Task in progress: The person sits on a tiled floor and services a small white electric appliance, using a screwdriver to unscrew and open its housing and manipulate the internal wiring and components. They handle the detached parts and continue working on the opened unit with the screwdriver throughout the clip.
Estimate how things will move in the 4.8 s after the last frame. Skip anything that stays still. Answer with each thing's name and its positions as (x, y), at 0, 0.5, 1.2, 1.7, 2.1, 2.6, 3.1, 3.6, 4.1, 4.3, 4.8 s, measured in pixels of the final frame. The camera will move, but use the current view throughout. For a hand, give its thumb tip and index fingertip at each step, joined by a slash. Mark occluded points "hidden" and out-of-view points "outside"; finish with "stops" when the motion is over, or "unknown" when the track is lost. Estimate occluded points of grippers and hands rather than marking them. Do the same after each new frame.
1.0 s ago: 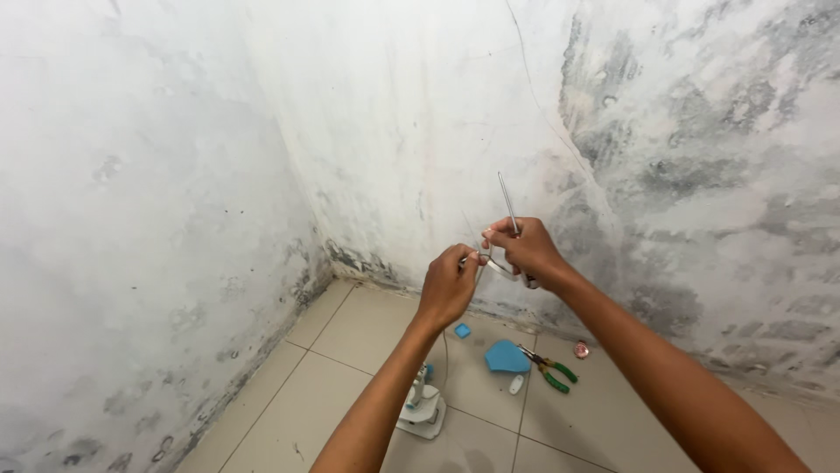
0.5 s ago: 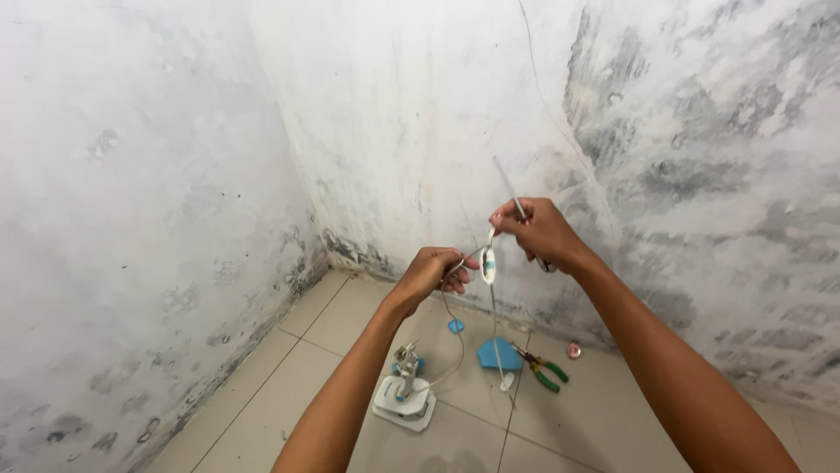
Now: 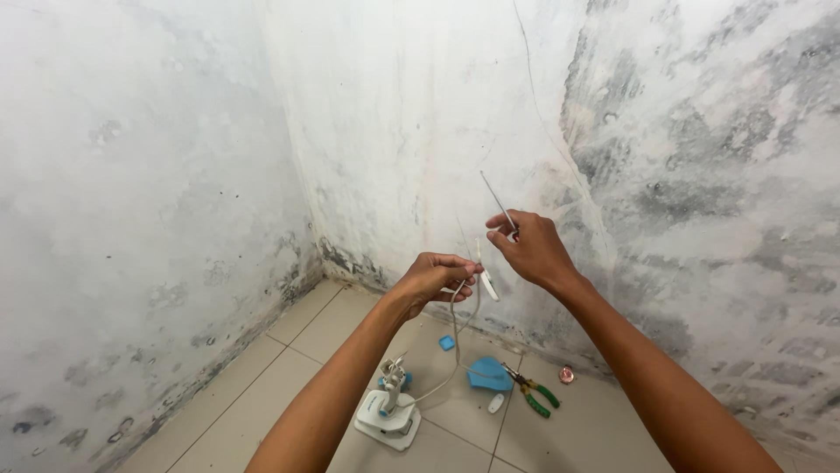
long metal screwdriver: (512, 226) (515, 241) (517, 237) (510, 232) (497, 246) (500, 251) (503, 247) (511, 248) (503, 255) (497, 260) (509, 257)
white inline switch with cord: (488, 284) (480, 228) (488, 241) (480, 248) (478, 268) (485, 289) (484, 286) (478, 288) (477, 292) (478, 299) (478, 284)
left hand: (473, 270)/(479, 272) (457, 263)/(474, 248) (468, 250)/(477, 238) (457, 244)/(474, 251) (469, 262)/(482, 270) (462, 256)/(476, 268) (476, 261)/(476, 265) stops
right hand: (490, 232)/(492, 227) (491, 252)/(496, 250) (484, 239)/(497, 236) (484, 248)/(490, 242) (480, 260)/(483, 252) (490, 264)/(493, 261) (486, 262)/(492, 258) (484, 257)/(488, 259) (484, 260)/(488, 265) stops

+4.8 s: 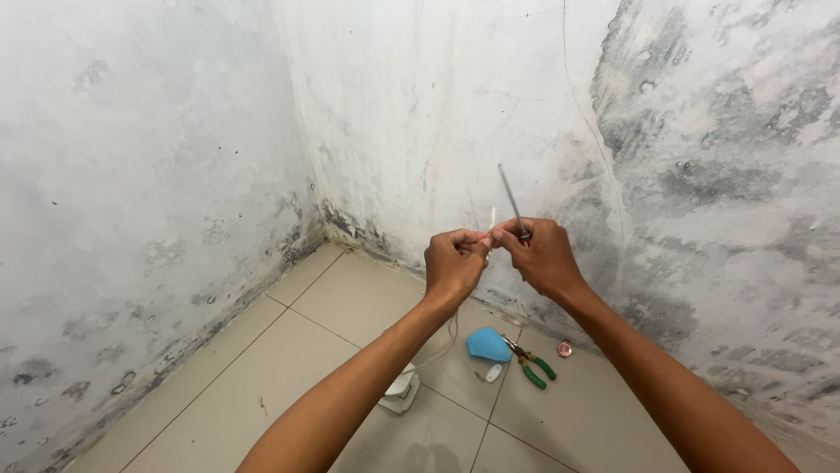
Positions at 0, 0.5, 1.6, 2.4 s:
long metal screwdriver: (522, 229) (524, 224) (522, 234) (508, 246)
white inline switch with cord: (488, 255) (492, 256) (496, 268) (491, 272)
left hand: (490, 237)/(490, 241) (491, 238)/(493, 241) (486, 246)/(486, 250) (482, 254)/(481, 255)
right hand: (495, 232)/(494, 236) (496, 231)/(498, 239) (498, 240)/(497, 253) (491, 247)/(491, 254)

